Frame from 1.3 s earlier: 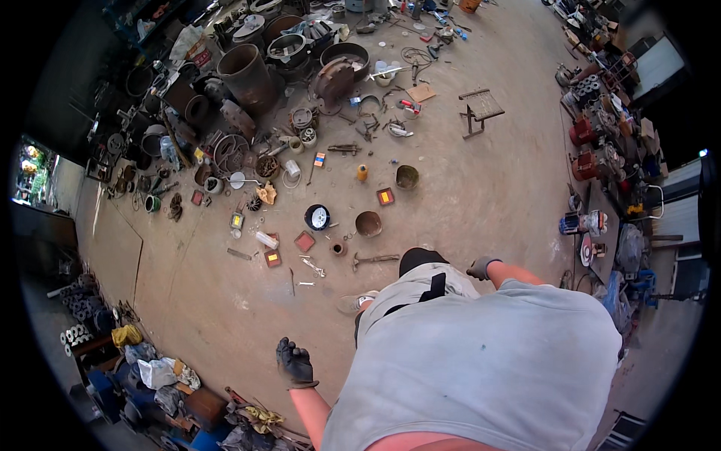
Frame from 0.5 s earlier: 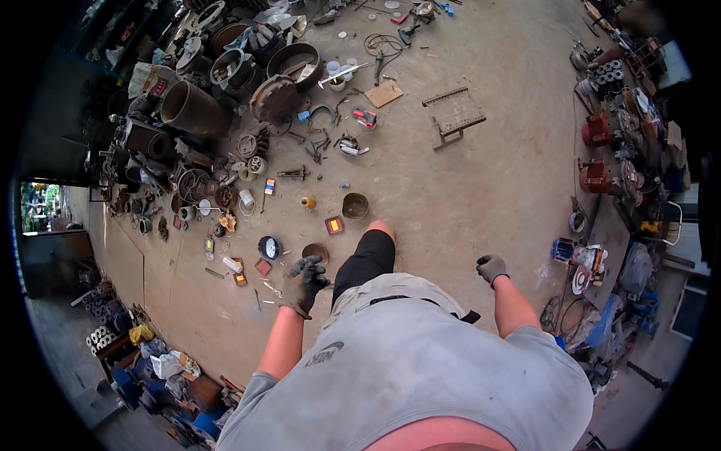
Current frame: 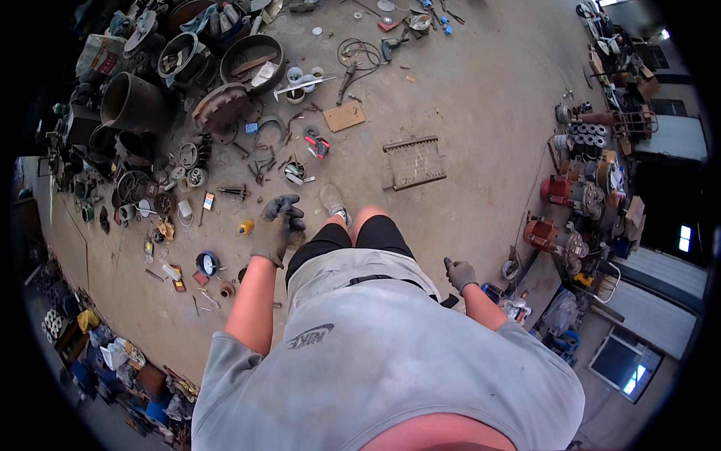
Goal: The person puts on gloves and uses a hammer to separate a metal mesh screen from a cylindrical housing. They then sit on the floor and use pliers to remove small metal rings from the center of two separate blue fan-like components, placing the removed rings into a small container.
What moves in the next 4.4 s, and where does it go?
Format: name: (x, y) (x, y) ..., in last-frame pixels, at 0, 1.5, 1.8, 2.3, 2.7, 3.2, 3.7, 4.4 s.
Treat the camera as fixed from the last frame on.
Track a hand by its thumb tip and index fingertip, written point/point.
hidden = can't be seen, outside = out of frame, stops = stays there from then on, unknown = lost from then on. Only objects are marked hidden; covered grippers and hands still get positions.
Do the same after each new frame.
silver vernier caliper: (303, 86) (287, 91) (290, 88) (318, 67) stops
dark snap-ring pliers: (256, 173) (256, 173) (256, 173) (256, 173) (256, 173) (256, 173) (256, 173) (294, 138)
left hand: (287, 204)/(294, 201) (360, 103)/(360, 106) (358, 105)/(358, 107) (364, 103)/(364, 104) (363, 103)/(364, 106) (341, 103)/(341, 106) (327, 121)/(336, 125) (293, 151)/(298, 149)
right hand: (445, 257)/(449, 273) (305, 88)/(304, 81) (306, 86)/(307, 82) (324, 76)/(326, 78) (323, 79)/(326, 81) (318, 102)/(319, 99) (263, 167)/(256, 167) (295, 135)/(302, 132)

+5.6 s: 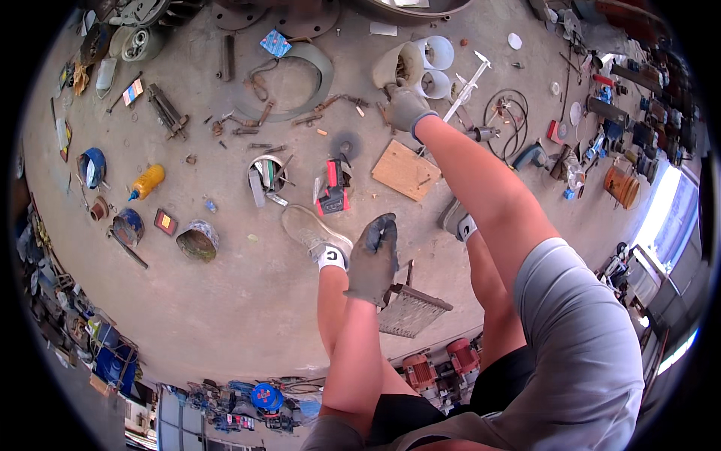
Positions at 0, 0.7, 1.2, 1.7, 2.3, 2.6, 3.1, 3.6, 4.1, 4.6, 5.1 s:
beige plastic tub of rusty rings: (398, 68) (582, 334) (622, 317) (637, 290) (655, 257) (666, 257) (677, 236) (680, 194) (670, 159) (648, 128) (651, 133)
dark snap-ring pliers: hidden (564, 348) (609, 341) (602, 346) (580, 314) (625, 300) (674, 244) (677, 204) (667, 178) (657, 162) (657, 162)
left hand: (389, 230)/(389, 221) (562, 346)/(530, 324) (620, 309)/(615, 304) (637, 278)/(634, 276) (655, 246)/(653, 246) (665, 249)/(663, 248) (672, 233)/(671, 232) (674, 195)/(672, 193) (666, 159)/(664, 155) (640, 122)/(638, 121) (645, 121)/(643, 118)
right hand: (387, 109)/(389, 96) (545, 380)/(542, 371) (611, 352)/(610, 346) (606, 337)/(609, 329) (580, 333)/(576, 332) (628, 292)/(626, 290) (674, 247)/(674, 243) (679, 207)/(677, 203) (667, 173)/(665, 171) (657, 157)/(655, 157) (657, 156)/(655, 156)

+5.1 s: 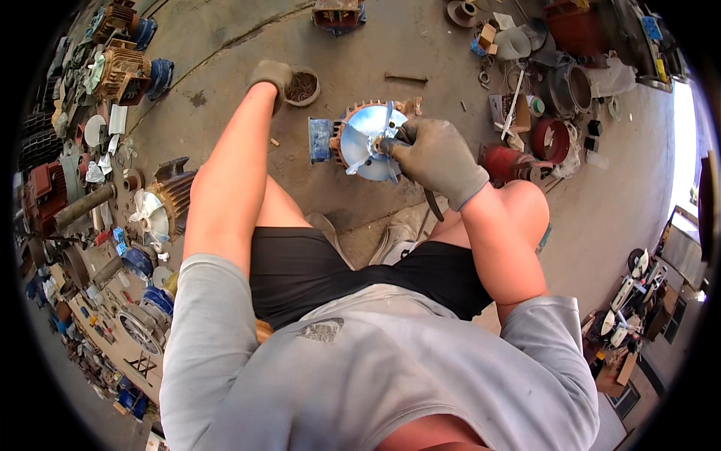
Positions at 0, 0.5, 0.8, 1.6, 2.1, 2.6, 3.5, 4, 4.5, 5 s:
dark snap-ring pliers: (417, 175) (417, 175) (489, 154) (397, 230) (371, 224) (385, 192) (383, 187) stops
left hand: (286, 70)/(279, 73) (368, 159)/(376, 134) (373, 150)/(371, 132) (383, 151)/(379, 128) (381, 152)/(380, 120) (380, 151)/(374, 111) (376, 146)/(373, 112) (380, 146)/(376, 115) (380, 150)/(378, 121) (383, 152)/(377, 120)
right hand: (389, 146)/(403, 149) (396, 148)/(405, 147) (471, 134)/(445, 119) (397, 227)/(374, 222) (370, 220)/(351, 219) (377, 186)/(361, 200) (383, 173)/(358, 187) (385, 166)/(358, 187) (385, 165)/(362, 178) (385, 162)/(367, 174)

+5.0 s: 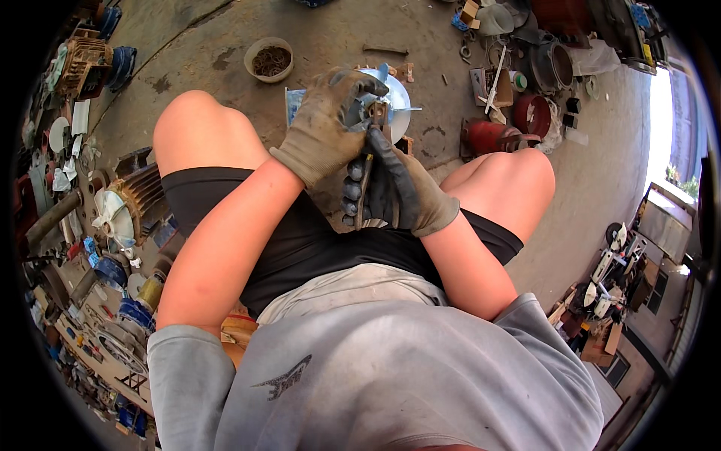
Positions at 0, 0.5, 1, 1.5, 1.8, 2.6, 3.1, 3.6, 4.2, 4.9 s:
dark snap-ring pliers: (375, 158) (374, 156) (373, 154) (374, 157) (375, 158) (367, 165) (375, 167) (388, 157) (399, 157) (397, 156)
left hand: (377, 120)/(372, 84) (369, 118)/(359, 75) (368, 121)/(361, 80) (364, 122)/(361, 75) (373, 120)/(366, 72) (352, 87)/(356, 74) (356, 82)/(356, 72) (351, 85)/(352, 70) (352, 82)/(350, 69) (358, 85)/(352, 71)
right hand: (381, 131)/(360, 146) (378, 131)/(351, 148) (375, 133)/(352, 145) (373, 135)/(344, 153) (374, 171)/(362, 160) (374, 154)/(369, 159) (386, 139)/(377, 155) (390, 120)/(387, 144) (404, 122)/(393, 144) (401, 120)/(388, 136)

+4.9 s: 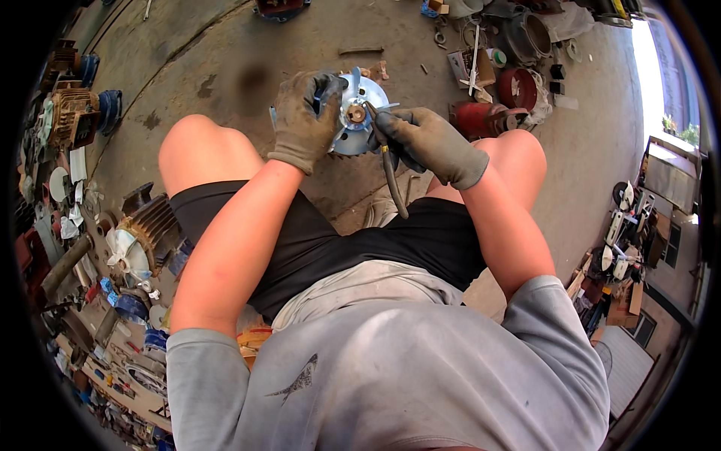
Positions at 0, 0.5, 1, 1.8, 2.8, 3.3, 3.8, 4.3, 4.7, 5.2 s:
dark snap-ring pliers: (383, 152) (380, 157) (381, 144) (357, 113) (358, 110) (354, 110) (357, 109) (355, 109) (359, 109) (370, 56)
handful of small rusty metal rings: hidden hidden hidden hidden hidden (246, 84) (243, 82) (237, 77) (228, 54) (316, 78)
left hand: (335, 91)/(328, 79) (333, 93)/(330, 79) (254, 39)/(250, 43) (264, 76)/(260, 70) (250, 80)/(255, 72) (242, 77)/(246, 75) (240, 66)/(253, 67) (234, 57)/(236, 68) (232, 21)/(217, 49) (296, 23)/(331, 42)
right hand: (380, 118)/(372, 134) (377, 124)/(372, 145) (366, 127)/(368, 138) (343, 112)/(342, 114) (341, 112)/(338, 119) (340, 107)/(337, 113) (344, 106)/(340, 114) (343, 105)/(339, 112) (346, 106)/(343, 113) (337, 55)/(335, 46)

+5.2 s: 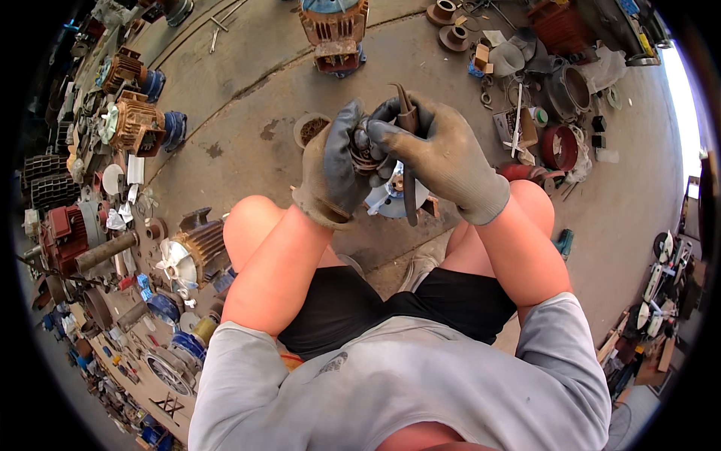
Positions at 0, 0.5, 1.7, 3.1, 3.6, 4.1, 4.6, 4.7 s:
dark snap-ring pliers: (408, 141) (395, 140) (436, 145) (395, 132) (411, 96) (398, 38) outside outside
handful of small rusty metal rings: (364, 156) (354, 138) (385, 168) (377, 141) (346, 120) (350, 90) (318, 42) (310, 37)
left hand: (348, 104)/(377, 124) (336, 102)/(366, 109) (385, 139)/(397, 140) (381, 129)/(394, 129) (342, 81)/(360, 90) (346, 48)/(370, 58) (314, 8)/(314, 8) (307, 3)/(307, 4)
right hand: (380, 141)/(380, 129) (369, 137)/(369, 127) (406, 155)/(400, 133) (408, 156)/(415, 140) (386, 100)/(399, 105) (388, 50)/(385, 43) outside outside

